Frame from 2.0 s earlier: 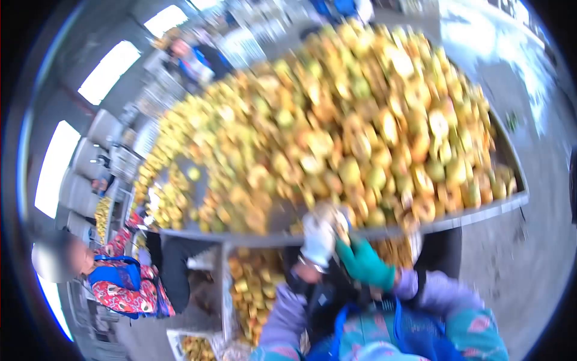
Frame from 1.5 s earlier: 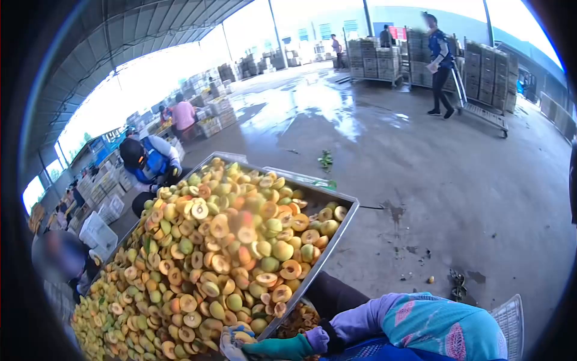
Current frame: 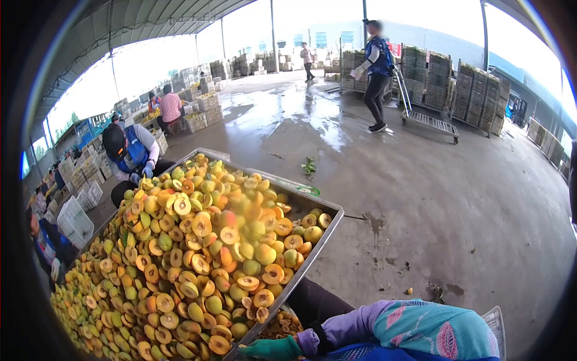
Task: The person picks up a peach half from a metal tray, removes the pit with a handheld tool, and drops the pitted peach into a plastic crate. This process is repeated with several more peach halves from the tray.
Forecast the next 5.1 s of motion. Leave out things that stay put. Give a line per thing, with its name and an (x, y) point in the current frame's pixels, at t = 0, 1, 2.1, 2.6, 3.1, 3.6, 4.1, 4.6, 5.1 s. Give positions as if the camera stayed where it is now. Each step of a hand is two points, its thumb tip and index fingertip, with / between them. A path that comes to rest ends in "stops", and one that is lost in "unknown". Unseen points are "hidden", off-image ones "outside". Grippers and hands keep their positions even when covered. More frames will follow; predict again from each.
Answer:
wooden-handled pitting tool: hidden (223, 351) hidden (244, 352) outside outside (218, 359) (220, 358) outside
yellow-orange peach half: hidden (209, 350) (222, 339) (223, 338) hidden hidden hidden hidden hidden
yellow peach half: outside outside outside outside outside outside (206, 354) (214, 350) (216, 345)
left hand: (158, 360)/(164, 358) (193, 343)/(208, 337) (209, 329)/(223, 330) (203, 326)/(223, 328) outside outside/(184, 357) (187, 350)/(193, 345) (198, 340)/(203, 337) (200, 335)/(208, 334)
right hand: (233, 346)/(247, 358) (225, 360)/(229, 353) (231, 345)/outside (230, 341)/(240, 355) (242, 356)/outside outside outside outside (216, 351)/outside

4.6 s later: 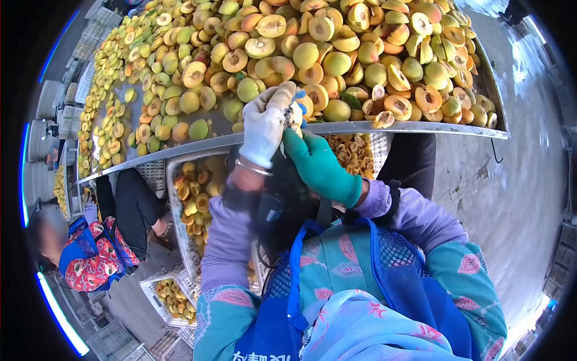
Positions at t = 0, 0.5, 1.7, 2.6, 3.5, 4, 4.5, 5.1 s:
wooden-handled pitting tool: (294, 129) (310, 148) (307, 145) (289, 122) hidden hidden (396, 163) hidden
green peach half: (198, 129) (198, 129) (207, 115) (285, 106) (348, 106) (366, 112) (391, 126) (438, 159)
left hand: (285, 86)/(295, 88) (294, 83)/(305, 89) (205, 109)/(206, 105) (268, 94)/(283, 91) (346, 76)/(348, 85) (367, 89)/(370, 100) (405, 102)/(403, 118) (450, 132)/(447, 144)
right hand: (283, 128)/(282, 146) (301, 117)/(295, 152) (298, 146)/(302, 166) (281, 128)/(280, 136) (334, 119)/(324, 114) (358, 120)/(331, 133) (397, 138)/(376, 157) (437, 183)/(401, 176)

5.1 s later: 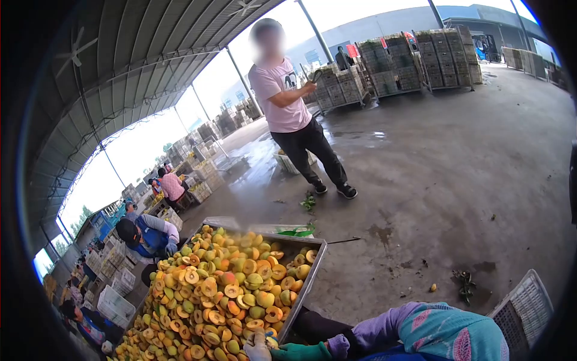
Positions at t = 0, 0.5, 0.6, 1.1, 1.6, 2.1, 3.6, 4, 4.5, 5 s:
green peach half: (271, 342) (265, 347) (266, 351) (262, 351) outside outside hidden hidden hidden hidden
left hand: (259, 331)/(268, 334) (256, 334)/(261, 340) (263, 336)/(267, 342) (253, 340)/(259, 343) (243, 350)/(250, 352) outside/(230, 360) outside outside outside outside
right hand: (270, 352)/outside (262, 354)/outside (262, 355)/outside (256, 358)/outside outside outside outside outside outside outside

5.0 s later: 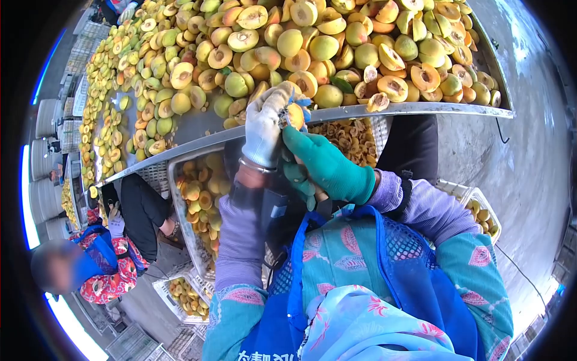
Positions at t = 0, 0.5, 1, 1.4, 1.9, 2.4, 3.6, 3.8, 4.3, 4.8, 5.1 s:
wooden-handled pitting tool: (298, 159) (303, 156) (296, 133) (290, 150) (319, 164) (269, 116) (305, 154) (288, 164) (317, 127) (276, 108) (281, 115)
orange-tinted peach half: (294, 116) (300, 114) (300, 126) (262, 130) hidden hidden hidden hidden hidden hidden hidden
yellow-green peach half: (225, 106) (225, 106) (225, 106) (225, 106) (224, 100) (252, 106) (294, 116) (242, 146) hidden hidden hidden
yellow-green peach half: (236, 85) (236, 85) (236, 85) (236, 85) (236, 85) (236, 85) (236, 85) (236, 85) (228, 80) (262, 102) (276, 101)
left hand: (279, 84)/(297, 93) (294, 77)/(309, 90) (297, 86)/(311, 97) (249, 100)/(276, 101) (225, 100)/(212, 95) (239, 113)/(238, 98) (272, 90)/(298, 95) (225, 132)/(242, 130) (229, 69)/(225, 61) (234, 84)/(259, 77) (259, 81)/(271, 80)
right hand: (288, 128)/(286, 160) (293, 123)/(289, 156) (291, 135)/(291, 163) (292, 128)/(296, 158) (305, 146)/(313, 168) (266, 132)/(273, 127) (295, 127)/(294, 157) (292, 143)/(299, 172) (308, 126)/(310, 147) (271, 120)/(280, 116) (275, 123)/(279, 120)

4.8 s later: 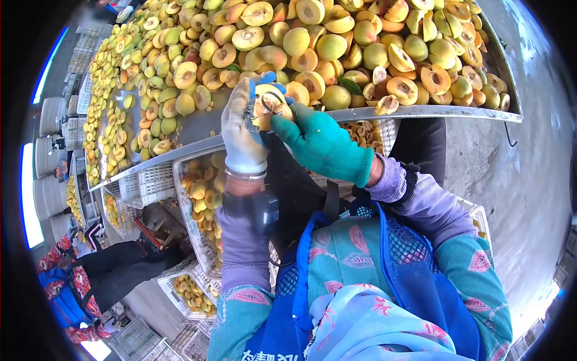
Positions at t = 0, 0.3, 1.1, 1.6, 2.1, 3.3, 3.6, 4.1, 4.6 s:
wooden-handled pitting tool: (282, 111) (288, 119) (292, 112) (295, 116) (314, 141) (317, 158) (331, 164) (304, 117) (299, 115)
yellow-green peach half: (268, 104) (282, 104) (283, 99) (296, 105) (307, 95) (228, 168) hidden hidden hidden
yellow peach half: hidden hidden hidden hidden hidden hidden hidden (270, 101) (287, 107)
left hand: (238, 86)/(264, 78) (264, 84)/(277, 81) (268, 89)/(271, 76) (287, 77)/(297, 80) (298, 66)/(314, 75) (220, 146)/(234, 148) (258, 101)/(246, 93) (272, 95)/(274, 78) (262, 100)/(273, 84)
right hand: (276, 124)/(287, 119) (281, 128)/(285, 123) (284, 123)/(288, 123) (289, 120)/(287, 149) (304, 106)/(299, 144) (318, 138)/(318, 167) (317, 145)/(323, 170) (285, 83)/(282, 116) (297, 129)/(310, 121)

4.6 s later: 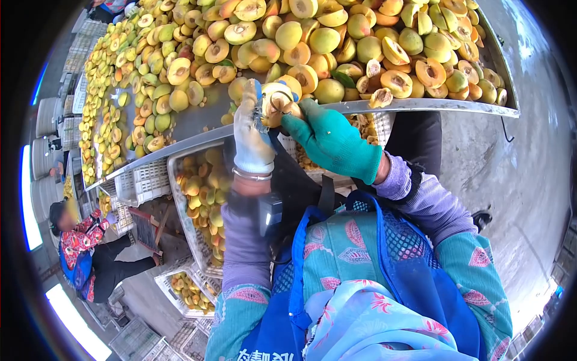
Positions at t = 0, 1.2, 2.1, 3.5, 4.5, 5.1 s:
wooden-handled pitting tool: (290, 108) (301, 114) (324, 157) hidden (298, 147) (297, 129)
yellow peach half: (278, 100) (299, 96) (227, 218) hidden hidden hidden
golden peach half: hidden hidden hidden (264, 88) (240, 126) hidden
left hand: (252, 93)/(264, 77) (282, 74)/(298, 77) (199, 149)/(204, 155) (257, 76)/(272, 76) (203, 114)/(230, 107) (185, 96)/(178, 97)
right hand: (289, 122)/(301, 114) (293, 125)/(291, 123) (315, 136)/(313, 162) (268, 119)/(269, 143) (302, 117)/(302, 161) (283, 114)/(289, 137)

